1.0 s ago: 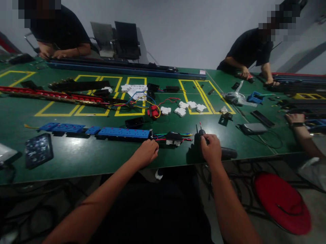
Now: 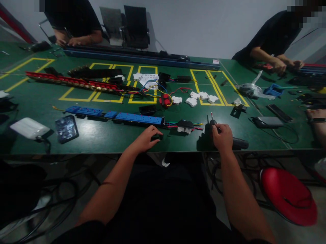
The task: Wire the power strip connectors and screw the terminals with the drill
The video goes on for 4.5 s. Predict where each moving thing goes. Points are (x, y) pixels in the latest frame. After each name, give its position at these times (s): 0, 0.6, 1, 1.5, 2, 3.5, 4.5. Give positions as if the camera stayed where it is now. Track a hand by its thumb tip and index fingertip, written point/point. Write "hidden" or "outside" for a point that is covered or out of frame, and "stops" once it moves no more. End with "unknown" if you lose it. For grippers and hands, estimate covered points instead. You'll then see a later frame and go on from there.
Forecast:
left hand: (160, 140)/(163, 134) (149, 122)/(152, 124) (172, 131)/(172, 129) (182, 128)/(183, 125) (185, 126)/(186, 124) stops
right hand: (214, 126)/(213, 127) (203, 128)/(203, 123) (186, 132)/(186, 119) (186, 129)/(187, 119) (186, 130)/(187, 120) (185, 131)/(187, 119) (173, 138)/(171, 137)

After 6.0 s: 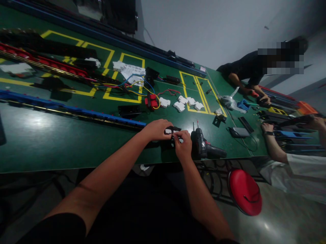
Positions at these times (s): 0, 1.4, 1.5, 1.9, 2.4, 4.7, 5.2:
black cordless drill: (200, 144) (200, 144) (200, 144) (200, 144) (200, 144) (194, 165) (195, 166)
right hand: (175, 134)/(174, 135) (175, 133)/(175, 134) (175, 134)/(174, 134) (174, 133)/(175, 134) (184, 132)/(181, 130) (185, 174)/(186, 168) (184, 174)/(186, 170)

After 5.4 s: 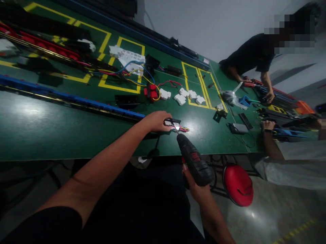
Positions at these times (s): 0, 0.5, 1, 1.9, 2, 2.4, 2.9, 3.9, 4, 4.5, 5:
black cordless drill: (195, 159) (195, 159) (214, 160) (195, 148) (196, 145) (195, 137) stops
right hand: (183, 167)/(185, 165) (183, 166)/(186, 164) (204, 166)/(203, 164) (203, 157)/(201, 146) (205, 155)/(202, 142) (202, 148)/(199, 134) (155, 144)/(154, 141) (172, 131)/(172, 130) stops

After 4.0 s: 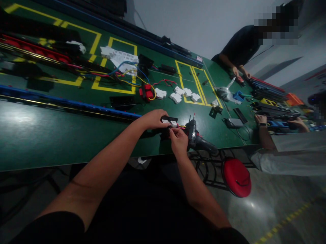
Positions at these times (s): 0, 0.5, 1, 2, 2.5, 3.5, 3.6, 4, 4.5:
blue power strip assembly with wired terminal module: (88, 108) (88, 107) (88, 108) (87, 107) (87, 108) (89, 108) (88, 107) (88, 105) (93, 101)
left hand: (169, 124)/(168, 119) (169, 125)/(168, 120) (169, 124)/(168, 120) (169, 124)/(168, 120) (169, 124)/(168, 120) (170, 124)/(167, 119) (170, 124)/(167, 120) (171, 120)/(167, 118) (172, 111)/(167, 115)
right hand: (170, 129)/(170, 129) (170, 128)/(170, 128) (169, 128)/(169, 128) (169, 126)/(173, 129) (171, 131)/(173, 130) (165, 137)/(168, 125) (166, 138)/(168, 126) (199, 143)/(199, 133) (197, 146)/(200, 133)

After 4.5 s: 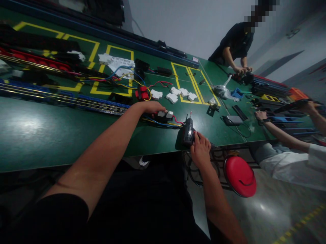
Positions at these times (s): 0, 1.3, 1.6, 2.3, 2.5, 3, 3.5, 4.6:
blue power strip assembly with wired terminal module: (89, 104) (86, 111) stops
black cordless drill: (188, 133) (188, 134) (196, 160) (182, 162) (181, 163) (175, 165) (172, 166) (175, 162)
left hand: (167, 110)/(163, 114) (163, 126)/(163, 121) stops
right hand: (194, 144)/(196, 131) (194, 144)/(198, 130) (190, 161)/(192, 151) (181, 168)/(180, 156) (181, 167)/(180, 154) (180, 165)/(178, 152) (180, 165)/(177, 153) (192, 163)/(177, 148)

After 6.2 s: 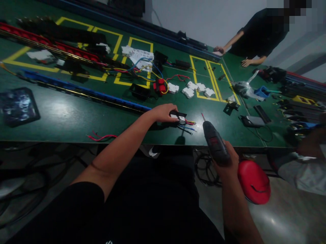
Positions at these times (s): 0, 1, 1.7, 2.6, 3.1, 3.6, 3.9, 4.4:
blue power strip assembly with wired terminal module: (104, 97) (107, 101) (111, 103) (111, 102) (111, 104) (109, 102) (112, 102) (112, 103)
black cordless drill: (216, 144) (205, 131) (207, 119) (211, 120) stops
short red wire: (102, 138) (102, 138) (102, 138) (102, 138) (100, 139) (163, 102) (187, 107) hidden
left hand: (177, 120)/(177, 114) (175, 125)/(184, 110) (173, 126)/(183, 116) (178, 128)/(186, 119) (177, 131)/(181, 118) (176, 129)/(177, 117) stops
right hand: (212, 150)/(216, 138) (212, 140)/(212, 125) (207, 127)/(214, 115) (194, 131)/(193, 125) (113, 137)/(109, 132) (170, 108)/(170, 106) (192, 108)/(193, 108) (157, 95)/(156, 89)

